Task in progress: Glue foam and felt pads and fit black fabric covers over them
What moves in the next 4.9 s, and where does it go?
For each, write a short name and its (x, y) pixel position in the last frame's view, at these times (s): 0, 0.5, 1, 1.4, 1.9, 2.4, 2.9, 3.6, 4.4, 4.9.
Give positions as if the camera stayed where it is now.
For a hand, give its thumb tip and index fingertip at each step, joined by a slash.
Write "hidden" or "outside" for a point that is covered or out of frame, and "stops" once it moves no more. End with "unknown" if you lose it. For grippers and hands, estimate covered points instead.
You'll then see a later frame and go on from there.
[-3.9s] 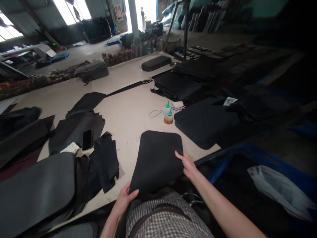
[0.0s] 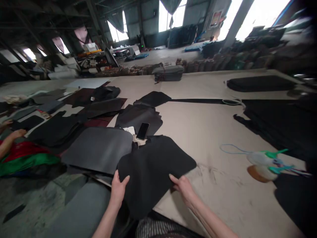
black rounded rectangular pad: (153, 172) (158, 156) (162, 145) (165, 139) (167, 139) (167, 139) (170, 138) (225, 203) (228, 204) (231, 205)
thin stack of black rounded pads: (153, 172) (157, 156) (163, 147) (166, 142) stops
left hand: (128, 174)/(123, 167) (133, 154)/(125, 148) unknown
right hand: (169, 174)/(170, 177) (177, 160)/(187, 172) (176, 155)/(178, 157) (227, 219)/(216, 216) outside/(234, 236) outside/(230, 234) outside/(233, 234) outside outside outside

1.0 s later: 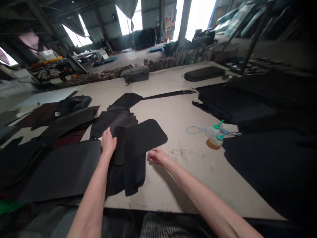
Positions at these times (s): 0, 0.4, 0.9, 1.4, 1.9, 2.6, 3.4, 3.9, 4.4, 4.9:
black rounded rectangular pad: (136, 144) (139, 137) (141, 137) (141, 137) (143, 135) (193, 177) (195, 177) (196, 176) (201, 176) (202, 173)
thin stack of black rounded pads: (137, 146) (141, 140) stops
right hand: (148, 150)/(151, 151) (193, 190)/(188, 191) (210, 203)/(203, 201) (206, 202)/(200, 201) (206, 201)/(201, 200) (244, 197)/(237, 190) (241, 192)/(240, 186) (243, 188)/(241, 189) (246, 182)/(241, 181) (248, 174)/(239, 170)

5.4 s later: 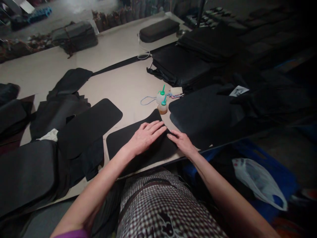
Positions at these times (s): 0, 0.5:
black rounded rectangular pad: (140, 142) (148, 149)
left hand: (153, 137)/(166, 129) (161, 130)/(153, 128)
right hand: (167, 135)/(166, 133) (157, 159)/(159, 146)

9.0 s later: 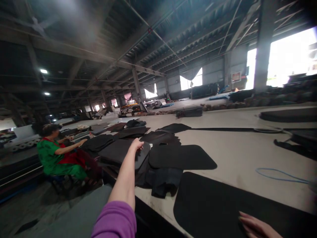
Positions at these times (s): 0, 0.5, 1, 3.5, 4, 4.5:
left hand: (145, 143)/(143, 145) (145, 142)/(143, 144) (183, 161)/(180, 152) outside/(232, 216) outside/(229, 220) outside/(230, 221)

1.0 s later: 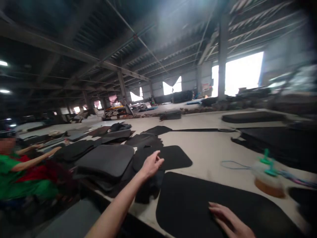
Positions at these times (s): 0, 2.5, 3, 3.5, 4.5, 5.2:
amber glue bottle with green nozzle: (269, 184) hidden hidden outside outside (309, 236)
left hand: (162, 160)/(160, 152) (203, 227)/(201, 204) (201, 235)/(199, 208) (201, 236)/(200, 209) (204, 222)/(206, 205) (200, 226)/(204, 206)

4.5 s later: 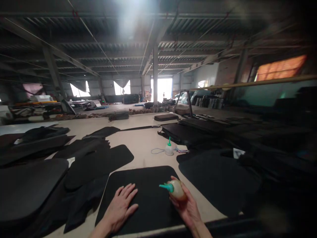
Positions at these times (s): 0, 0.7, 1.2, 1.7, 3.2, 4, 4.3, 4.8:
amber glue bottle with green nozzle: (176, 190) (179, 184) (211, 148) (200, 148) (202, 147) (139, 189) (153, 186) (156, 185)
right hand: (182, 183)/(175, 177) (185, 179)/(179, 181) (214, 143)/(214, 145) (204, 142)/(199, 145) (209, 143)/(199, 144) (139, 194)/(141, 180) (156, 177)/(153, 178) unknown

